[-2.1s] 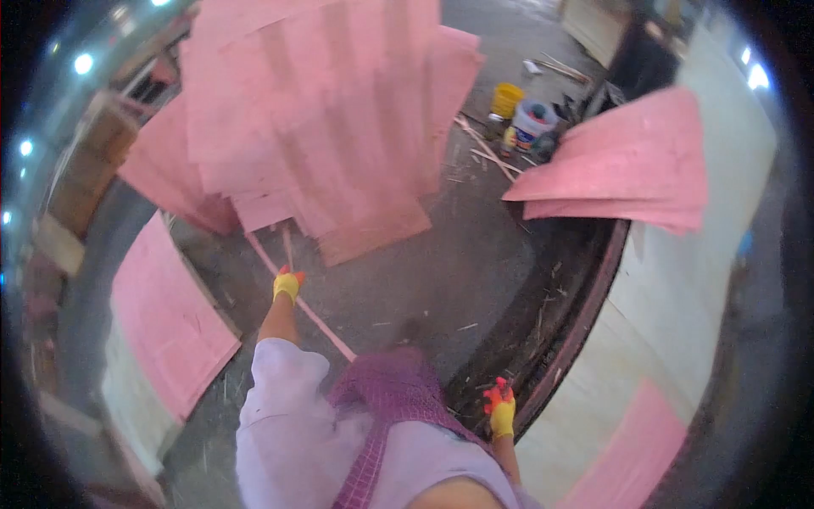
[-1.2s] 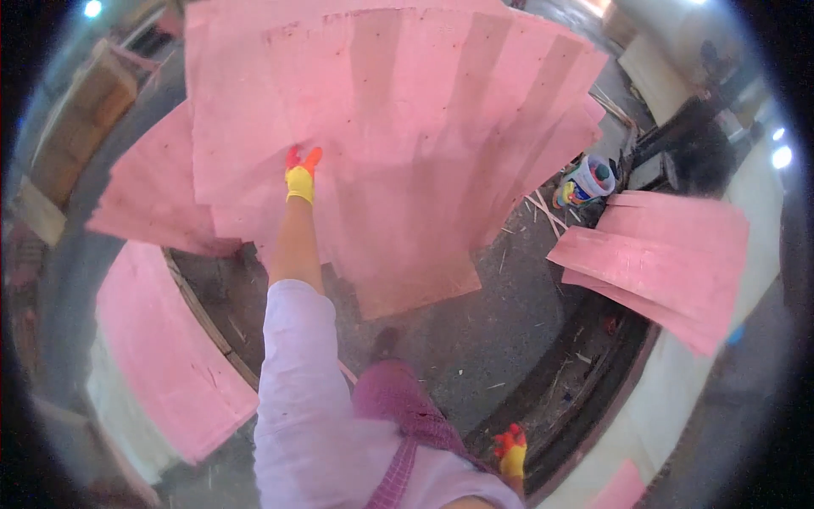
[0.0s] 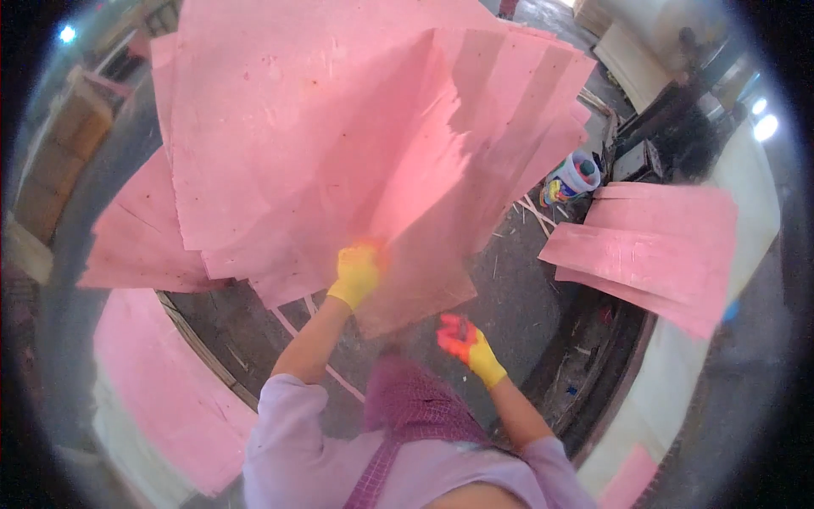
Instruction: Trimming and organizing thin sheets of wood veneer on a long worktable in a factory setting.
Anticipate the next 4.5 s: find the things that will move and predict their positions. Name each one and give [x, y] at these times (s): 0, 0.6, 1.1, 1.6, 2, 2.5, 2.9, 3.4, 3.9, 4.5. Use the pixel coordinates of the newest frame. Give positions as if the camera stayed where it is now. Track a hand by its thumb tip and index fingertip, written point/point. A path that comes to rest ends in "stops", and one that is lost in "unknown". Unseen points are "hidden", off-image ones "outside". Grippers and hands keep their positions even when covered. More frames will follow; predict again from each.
pink veneer sheet with dark stripes: [426, 153] [452, 165] [466, 161] [520, 216] [533, 209] [597, 248] [536, 173] [608, 212] [722, 293] [719, 376]
utility knife: hidden hidden hidden hidden hidden hidden hidden [654, 381] [734, 399] [700, 403]
left hand: [382, 252]/[377, 248] [441, 258]/[415, 223] [441, 289]/[428, 251] [480, 353]/[484, 320] [513, 343]/[516, 321] [508, 334]/[504, 310] [526, 292]/[529, 301] [586, 291]/[581, 294] [765, 271]/[761, 259] [714, 365]/[708, 367]
right hand: [445, 343]/[447, 321] [417, 266]/[417, 256] [439, 290]/[422, 279] [473, 340]/[460, 329] [485, 343]/[484, 328] [565, 365]/[580, 356] [603, 390]/[609, 381] [649, 386]/[659, 376] [732, 392]/[734, 389] [704, 408]/[704, 410]

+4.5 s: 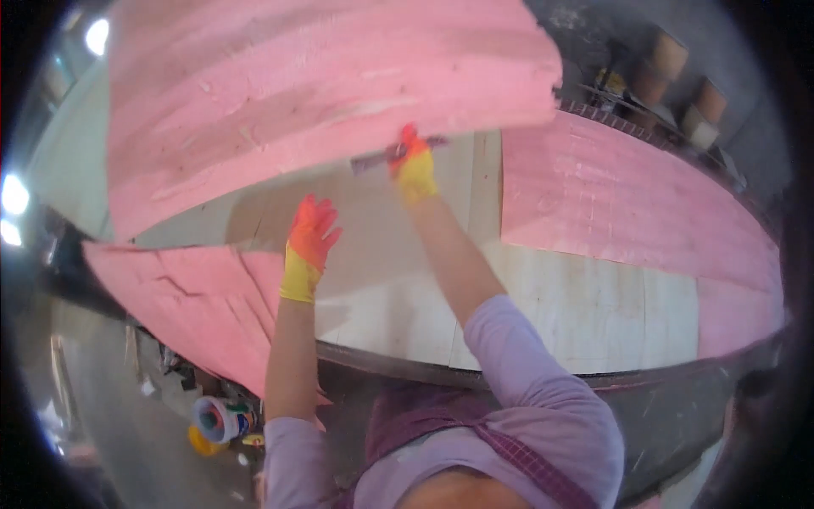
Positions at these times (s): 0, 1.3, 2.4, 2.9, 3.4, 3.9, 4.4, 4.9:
pink veneer sheet with dark stripes: [318, 95] [407, 120] [377, 154] [403, 166] [426, 163] [450, 192] [450, 192] hidden
utility knife: [392, 155] [441, 179] [435, 260] [427, 246] [433, 238] [499, 348] outside outside
left hand: [305, 213]/[316, 205] [275, 173]/[275, 168] [333, 229]/[332, 233] [312, 214]/[316, 220] [386, 324]/[374, 286] [380, 313]/[377, 275] [414, 357]/[427, 338] [516, 415]/[520, 412]
right hand: [399, 136]/[402, 130] [430, 166]/[433, 166] [437, 246]/[435, 248] [428, 229]/[426, 235] [426, 239]/[424, 246] [488, 344]/[490, 336] outside/[469, 506] outside

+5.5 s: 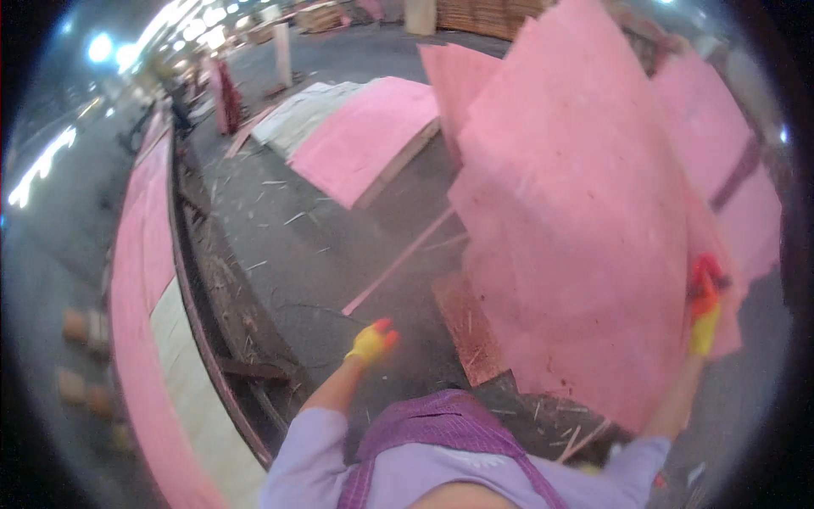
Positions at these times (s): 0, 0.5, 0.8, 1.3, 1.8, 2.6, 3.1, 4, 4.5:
large plain pink veneer sheet: [579, 223] [550, 202] [507, 186] [419, 179] [351, 213] [243, 266] [175, 234] [118, 300] [154, 308]
utility knife: [707, 285] [656, 258] [586, 276] [503, 310] [449, 352] [453, 399] [371, 323] hidden hidden
left hand: [394, 338]/[387, 323] [503, 280]/[501, 261] [550, 220]/[542, 207] [502, 218]/[509, 220] [428, 274]/[434, 271] [394, 310]/[396, 295] [318, 241]/[322, 236] [174, 325]/[173, 327] [220, 321]/[224, 318]
right hand: [705, 276]/[705, 259] [654, 265]/[660, 239] [589, 285]/[591, 256] [506, 318]/[507, 294] [449, 362]/[450, 339] [461, 402]/[452, 383] [372, 329]/[363, 307] [203, 276]/[191, 279] [213, 277]/[219, 276]

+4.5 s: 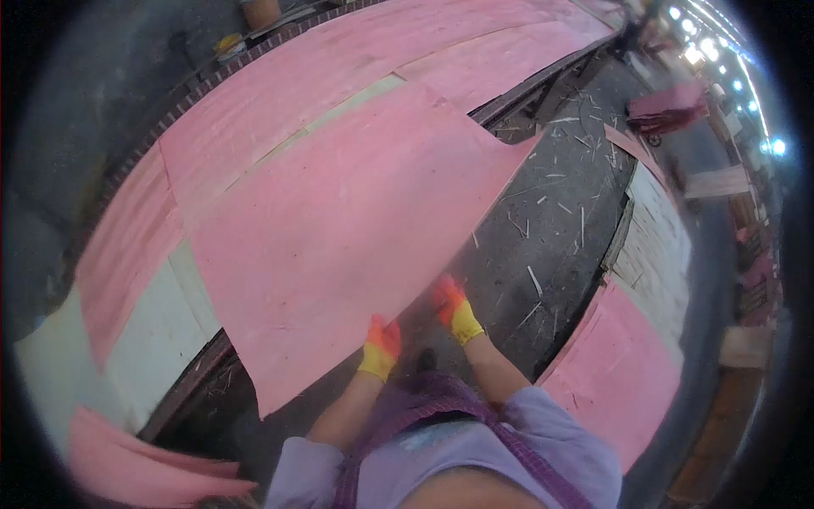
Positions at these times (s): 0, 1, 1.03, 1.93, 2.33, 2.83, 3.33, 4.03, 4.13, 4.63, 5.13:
large plain pink veneer sheet: [350, 229] [384, 216] [375, 215] [357, 218] [355, 224] [348, 240] [354, 235] [310, 178] [293, 174] [308, 101] [296, 108]
long pink veneer offcut panel: hidden hidden hidden hidden hidden hidden hidden [374, 194] [360, 200] [353, 174] [337, 170]
utility knife: hidden [504, 264] [503, 262] [488, 270] [497, 268] [496, 281] [497, 280] [407, 154] [381, 153] [442, 164] [408, 160]
left hand: [373, 317]/[381, 313] [228, 340]/[225, 339] [223, 341]/[219, 338] [243, 350]/[236, 347] [251, 357]/[246, 353] [249, 355]/[241, 355] [256, 356]/[250, 356] [278, 313]/[278, 272] [270, 287]/[273, 256] [217, 218]/[212, 209] [210, 221]/[205, 215]
right hand: [446, 284]/[449, 287] [462, 262]/[460, 254] [469, 266]/[466, 257] [476, 254]/[478, 251] [488, 258]/[490, 257] [486, 266]/[492, 260] [487, 270]/[491, 257] [388, 153]/[395, 156] [362, 143]/[371, 144] [424, 161]/[439, 158] [401, 173]/[409, 156]

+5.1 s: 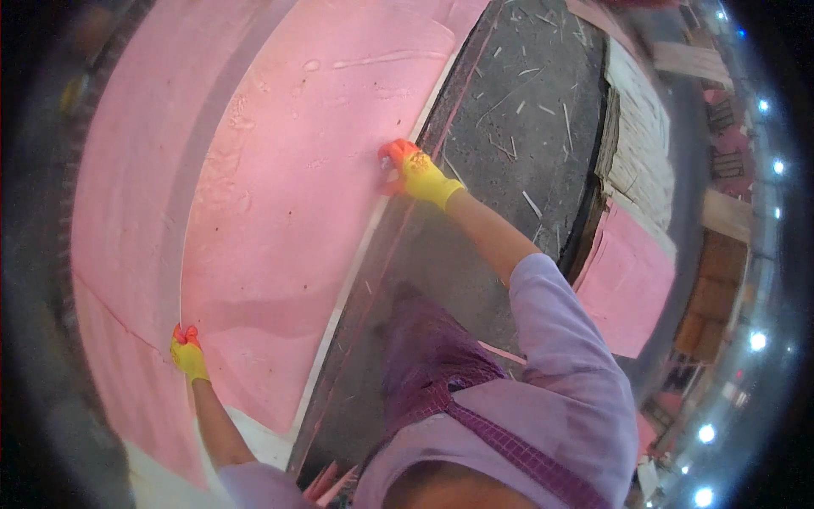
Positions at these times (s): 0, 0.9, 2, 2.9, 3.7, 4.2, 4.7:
long pink veneer offcut panel: [293, 204] [270, 285] [324, 384] [560, 349] [287, 508] [234, 471] [239, 453]
utility knife: [388, 163] [323, 293] [341, 361] [585, 364] outside [210, 489] [250, 458]
left hand: [191, 330]/[181, 325] [202, 332]/[192, 323] [327, 403]/[314, 384] [261, 349]/[245, 323] [277, 485]/[272, 465] [262, 474]/[256, 463] [269, 485]/[267, 476]
right hand: [385, 188]/[386, 156] [330, 310]/[326, 281] [332, 353]/[331, 340] [583, 364]/[591, 356] outside [208, 487]/[195, 491] [273, 439]/[282, 441]

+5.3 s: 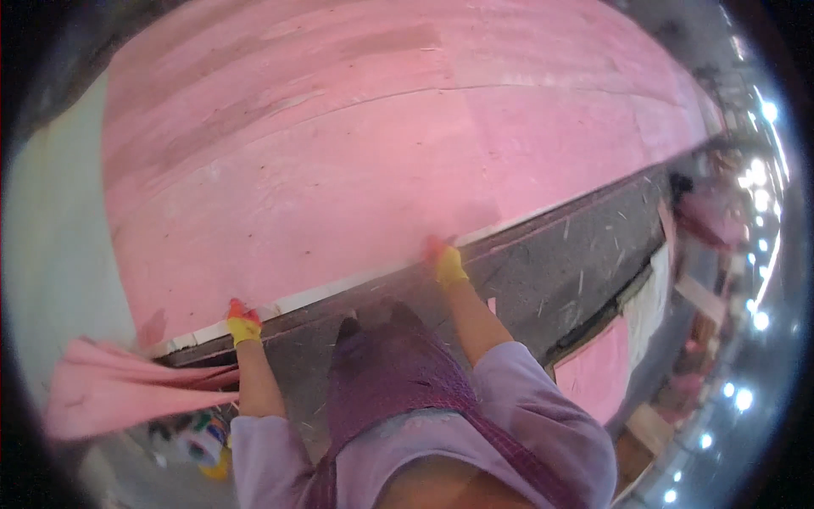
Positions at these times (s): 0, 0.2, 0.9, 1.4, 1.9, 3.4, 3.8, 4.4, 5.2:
long pink veneer offcut panel: [299, 210] [304, 208] [293, 225] [284, 222] [282, 201] stops
utility knife: [443, 244] [452, 249] [448, 265] [473, 258] [398, 241] [316, 302] [391, 456] [424, 409] [433, 330]
narrow pink veneer strip: hidden hidden hidden hidden hidden [284, 322] [312, 420] [408, 382] [305, 318]
left hand: [234, 299]/[236, 300] [245, 293]/[245, 294] [270, 300]/[261, 300] [248, 296]/[261, 302] [267, 388]/[262, 381] [152, 393]/[155, 385] [270, 400]/[249, 377] [390, 390]/[402, 379] [217, 306]/[199, 313]
right hand: [431, 237]/[432, 240] [446, 240]/[446, 242] [450, 237]/[449, 238] [444, 242]/[461, 255] [380, 217]/[377, 197] [297, 279]/[303, 272] [419, 480]/[410, 461] [444, 408]/[459, 370] [438, 330]/[409, 307]

